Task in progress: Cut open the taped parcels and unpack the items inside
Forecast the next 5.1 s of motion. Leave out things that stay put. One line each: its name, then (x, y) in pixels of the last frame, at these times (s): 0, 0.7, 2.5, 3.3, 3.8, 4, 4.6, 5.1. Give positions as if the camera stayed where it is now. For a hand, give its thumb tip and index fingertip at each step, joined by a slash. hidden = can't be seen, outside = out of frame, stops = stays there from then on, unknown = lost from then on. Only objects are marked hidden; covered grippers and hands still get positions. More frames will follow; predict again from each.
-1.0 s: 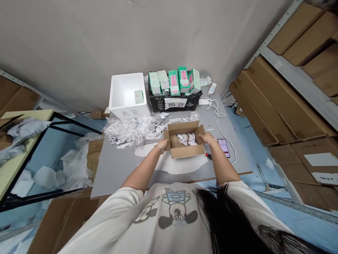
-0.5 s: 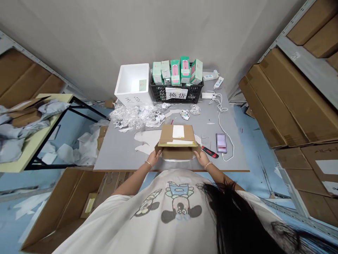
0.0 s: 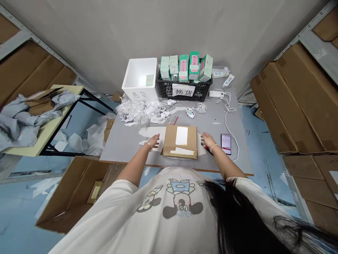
cardboard box with white label: (181, 141) (181, 143) (180, 141) (179, 141) (178, 140) (173, 141) (169, 145) (168, 129)
left hand: (163, 134)/(163, 138) (174, 126)/(170, 125) (168, 138)/(162, 141) (170, 146)/(165, 131) (166, 138)/(161, 130) (158, 136)/(160, 133) (163, 147)/(162, 145) (162, 136)/(161, 135)
right hand: (201, 135)/(200, 135) (186, 129)/(191, 130) (188, 138)/(192, 133) (193, 131)/(192, 139) (187, 142)/(193, 135) (191, 147)/(186, 139) (184, 150)/(184, 148) (185, 132)/(183, 134)

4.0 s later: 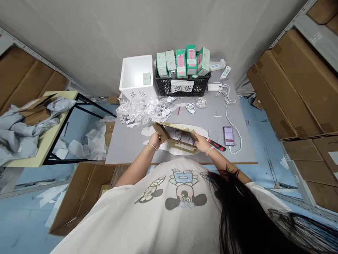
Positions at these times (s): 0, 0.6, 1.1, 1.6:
cardboard box with white label: (177, 138) (173, 142) (171, 127) (153, 136)
left hand: (162, 134)/(163, 131) (168, 145)/(167, 142) (166, 133)/(164, 132) (151, 147)/(152, 146)
right hand: (196, 142)/(190, 134) (190, 145)/(188, 143) (188, 127)/(186, 130) (176, 130)/(175, 128)

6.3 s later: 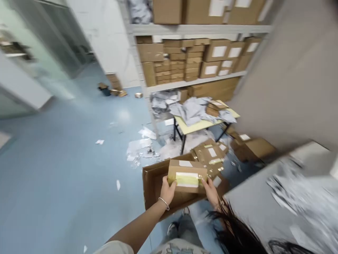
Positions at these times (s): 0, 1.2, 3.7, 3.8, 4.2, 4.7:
small parcel with yellow tape: (187, 176) outside outside outside outside outside
left hand: (174, 181)/(171, 178) outside outside outside outside unknown
right hand: (205, 181)/(204, 178) outside unknown

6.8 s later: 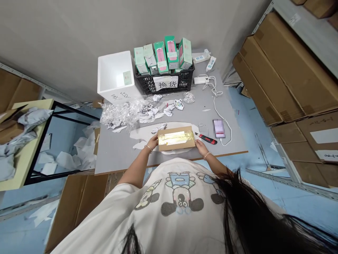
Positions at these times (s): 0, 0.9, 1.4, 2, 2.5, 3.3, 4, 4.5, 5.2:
small parcel with yellow tape: (176, 138) (176, 137) (177, 139) (181, 137) (182, 136) (181, 136) (182, 136) (185, 131) (185, 130)
red and black utility knife: (207, 139) (205, 140) (205, 141) (210, 139) (211, 142) (210, 143) (210, 146) (215, 129) (176, 131)
left hand: (159, 138)/(159, 134) (192, 149)/(188, 127) (193, 149)/(192, 125) (197, 148)/(197, 125) (197, 149)/(197, 125) (197, 148)/(198, 125) (196, 147)/(196, 124) (200, 142)/(200, 123) (174, 140)/(173, 134)
right hand: (195, 141)/(193, 142) (202, 136)/(200, 134) (197, 136)/(195, 137) (204, 139)/(202, 139) (204, 141)/(202, 140) (203, 142)/(201, 141) (205, 146)/(203, 145) (211, 131)/(210, 130) (175, 130)/(176, 130)

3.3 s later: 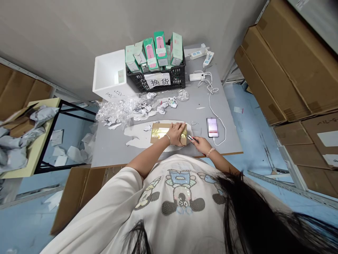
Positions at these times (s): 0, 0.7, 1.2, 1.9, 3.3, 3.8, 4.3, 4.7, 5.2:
small parcel with yellow tape: (168, 134) (169, 134) (173, 129) (175, 128) (175, 129) (174, 129) (175, 133) (175, 132) (170, 130)
red and black utility knife: (194, 142) (195, 145) (200, 127) (154, 130) (195, 130) (188, 128) (179, 125) (199, 135) (197, 136)
left hand: (184, 147)/(186, 123) (184, 146)/(185, 122) (189, 141)/(189, 121) (162, 138)/(163, 132) (161, 140)/(162, 136) (169, 125)/(165, 121) unknown
right hand: (192, 141)/(190, 140) (193, 145)/(192, 144) (199, 129)/(199, 128) (162, 128)/(165, 128) (202, 130)/(203, 130) unknown

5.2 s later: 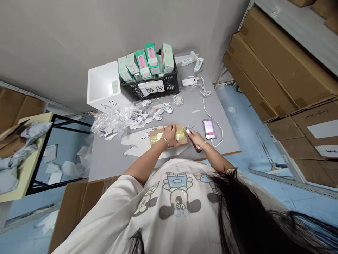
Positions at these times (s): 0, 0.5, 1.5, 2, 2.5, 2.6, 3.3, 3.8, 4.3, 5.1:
red and black utility knife: (194, 140) (193, 137) (195, 137) (197, 148) (197, 148) (197, 148) (194, 141) (193, 144) (193, 142) (192, 135)
left hand: (181, 146)/(176, 125) (181, 148)/(178, 126) (176, 151)/(175, 128) (161, 151)/(158, 146) (160, 149)/(157, 145) (159, 147)/(157, 144) (164, 143)/(156, 135) (181, 154)/(175, 131) (183, 152)/(179, 129) (171, 152)/(172, 141)
right hand: (188, 133)/(187, 136) (186, 134)/(189, 137) (197, 143)/(198, 138) (182, 147)/(183, 137) (186, 142)/(188, 138) (186, 141)/(188, 137) (200, 146)/(199, 139) (192, 137)/(191, 138) (191, 138)/(191, 140) (198, 136)/(201, 136)

